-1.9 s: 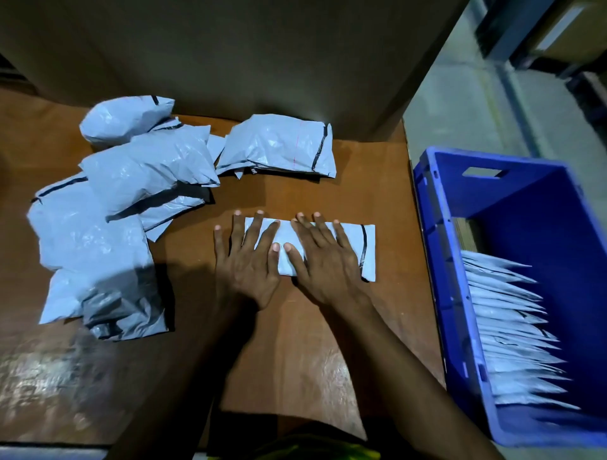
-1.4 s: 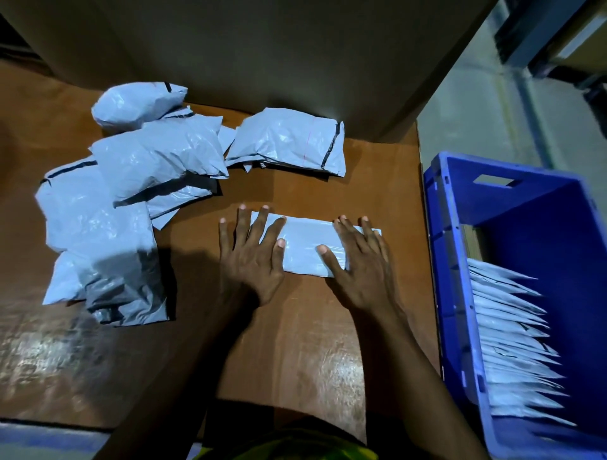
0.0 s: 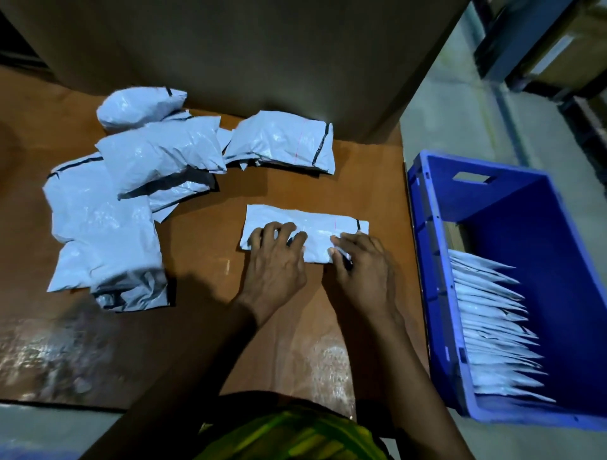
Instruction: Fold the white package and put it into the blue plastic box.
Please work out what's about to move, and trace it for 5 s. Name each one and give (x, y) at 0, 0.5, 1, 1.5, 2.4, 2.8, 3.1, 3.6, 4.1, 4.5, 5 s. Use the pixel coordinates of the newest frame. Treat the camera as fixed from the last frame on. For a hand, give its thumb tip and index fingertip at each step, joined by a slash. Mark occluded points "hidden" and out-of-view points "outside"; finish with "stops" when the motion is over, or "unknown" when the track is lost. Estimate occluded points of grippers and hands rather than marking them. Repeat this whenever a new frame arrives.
white plastic package with black stripe: (305, 233) (307, 235) (307, 236) (304, 234) (337, 223) (520, 208) (516, 214) (461, 245) (464, 246) (472, 247) (472, 247)
left hand: (296, 252)/(298, 237) (277, 261)/(286, 248) (296, 237)/(296, 203) (298, 234)/(301, 212) (320, 224)/(306, 207) (482, 200)/(467, 190) (479, 211)/(477, 200) (436, 244)/(438, 228) (440, 245)/(446, 236) (467, 230)/(484, 212) (371, 220)/(385, 204)
right hand: (337, 252)/(336, 240) (314, 261)/(313, 248) (313, 236)/(318, 207) (311, 235)/(312, 215) (369, 216)/(376, 207) (553, 213)/(556, 203) (553, 235)/(549, 220) (481, 257)/(478, 248) (478, 249)/(471, 244) (499, 237)/(489, 230) (441, 222)/(431, 213)

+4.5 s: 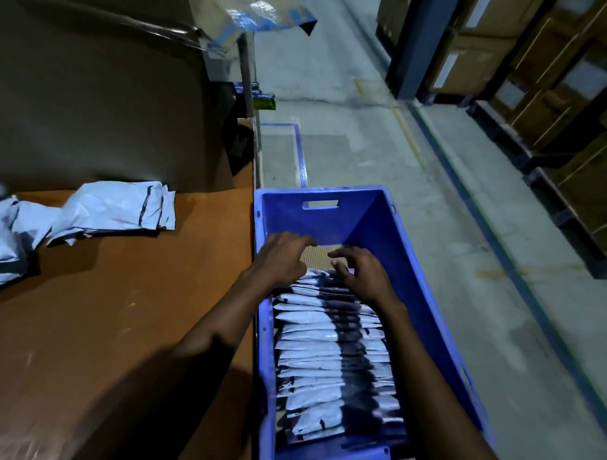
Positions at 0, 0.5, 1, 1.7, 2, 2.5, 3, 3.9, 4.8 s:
white plastic package with black stripe: (112, 208) (112, 208) (112, 208) (103, 210) (151, 263) (162, 287) (169, 288) (158, 289) (157, 288)
left hand: (294, 262)/(314, 240) (154, 282)/(170, 261) (32, 274)/(46, 251) (88, 252)/(91, 220) (91, 284)/(104, 250) (138, 286)/(142, 255) (140, 290)/(142, 259) (122, 311)/(125, 291) (67, 352)/(99, 329)
right hand: (335, 261)/(329, 255) (208, 273)/(206, 263) (75, 269)/(74, 257) (128, 211)/(142, 193) (176, 254)/(174, 239) (155, 283)/(158, 263) (151, 282)/(168, 256) (155, 307)/(158, 301) (99, 301)/(89, 287)

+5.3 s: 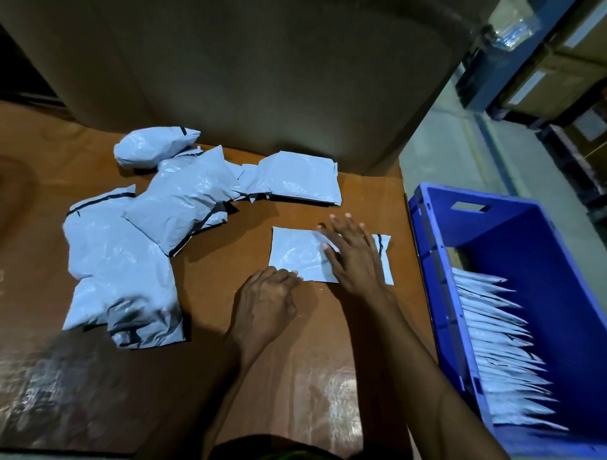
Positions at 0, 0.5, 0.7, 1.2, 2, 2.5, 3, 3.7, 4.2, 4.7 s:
left hand: (281, 297)/(297, 282) (321, 265)/(317, 231) (323, 263)/(319, 231) (318, 249)/(316, 221) (305, 272)/(312, 257) (283, 280)/(296, 259) (283, 268)/(284, 268) (323, 258)/(319, 226) (322, 253)/(319, 228) (315, 250)/(314, 232)
right hand: (326, 244)/(323, 226) (332, 257)/(339, 231) (330, 256)/(338, 229) (348, 249)/(354, 222) (337, 270)/(338, 265) (308, 253)/(297, 234) (299, 259)/(288, 236) (336, 260)/(340, 239) (337, 251)/(339, 238) (335, 257)/(335, 245)

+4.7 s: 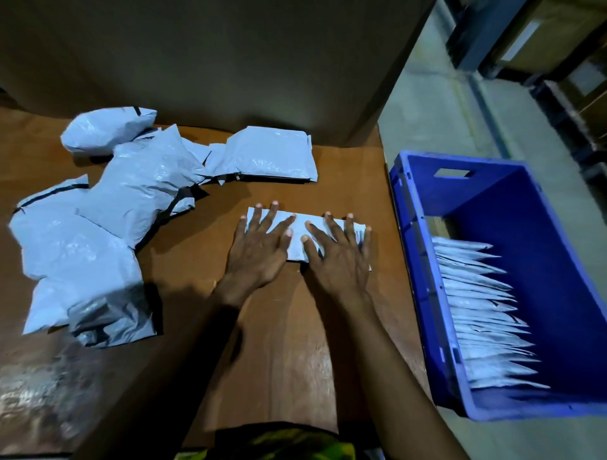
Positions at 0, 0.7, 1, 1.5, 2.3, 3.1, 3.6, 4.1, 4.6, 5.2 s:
white plastic package with black stripe: (305, 237) (297, 238) (295, 238) (298, 241) (302, 253) (293, 253) (295, 255) (315, 250) (417, 211) (524, 199)
left hand: (289, 231)/(289, 212) (263, 233)/(253, 206) (263, 233)/(251, 208) (281, 269)/(283, 247) (270, 226)/(274, 214) (279, 250)/(274, 219) (286, 272)/(280, 256) (265, 246)/(273, 239) (344, 202)/(346, 195) (455, 200)/(459, 195)
right hand: (310, 237)/(311, 224) (310, 240)/(323, 227) (320, 237)/(333, 221) (331, 272)/(331, 247) (334, 233)/(335, 217) (310, 261)/(310, 234) (338, 276)/(354, 258) (351, 263)/(357, 237) (445, 207)/(442, 194) (538, 217)/(532, 207)

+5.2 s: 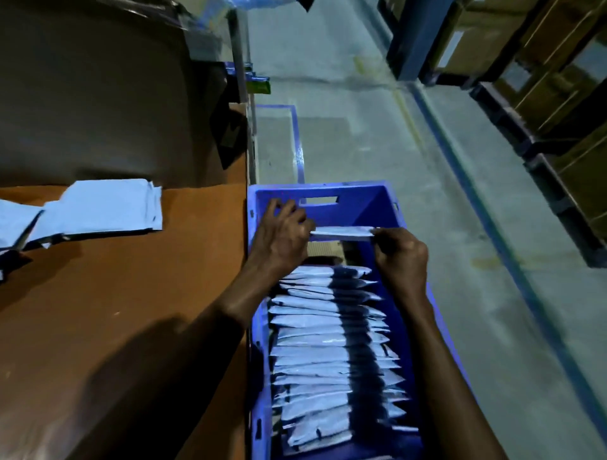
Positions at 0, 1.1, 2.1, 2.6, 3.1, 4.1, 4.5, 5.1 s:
white plastic package with black stripe: (340, 233) (322, 264) (323, 271) (332, 267) stops
smooth flat white package: (102, 206) (102, 206) (102, 206) (102, 206) (102, 206) (96, 205) (85, 208) (116, 259)
puffy white package: outside outside outside outside outside (12, 286) (26, 291) (26, 291)
left hand: (298, 235)/(303, 229) (305, 262)/(306, 257) (311, 266)/(304, 265) (309, 258)/(314, 241) (186, 274)/(199, 250) (56, 246)/(64, 204) (20, 257)/(40, 217) (42, 312)/(65, 275)
right hand: (381, 244)/(376, 233) (330, 263)/(327, 257) (332, 265)/(333, 268) (342, 252)/(341, 251) (239, 275)/(240, 259) (108, 233)/(100, 208) (107, 220)/(95, 212) (162, 279)/(142, 271)

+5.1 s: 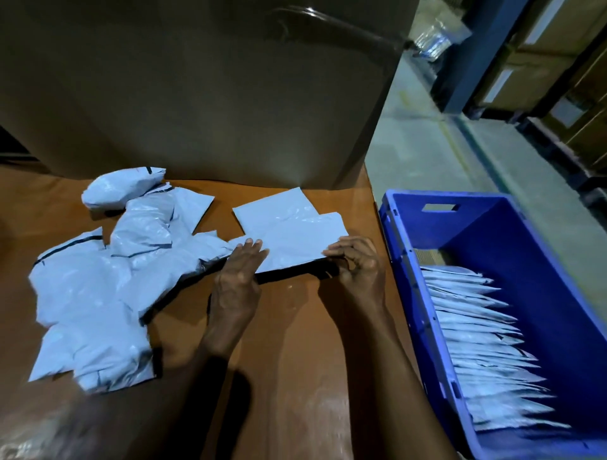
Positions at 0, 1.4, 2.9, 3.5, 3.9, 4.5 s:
smooth flat white package: (292, 242) (307, 321) stops
left hand: (236, 280)/(258, 250) (271, 345)/(286, 313) (310, 326)/(306, 292) (289, 319)/(283, 290) (293, 317)/(289, 290) (301, 351)/(290, 319)
right hand: (339, 259)/(329, 250) (368, 331)/(344, 328) (316, 322)/(317, 291) (322, 320)/(343, 289) (302, 313)/(305, 287) (328, 348)/(333, 339)

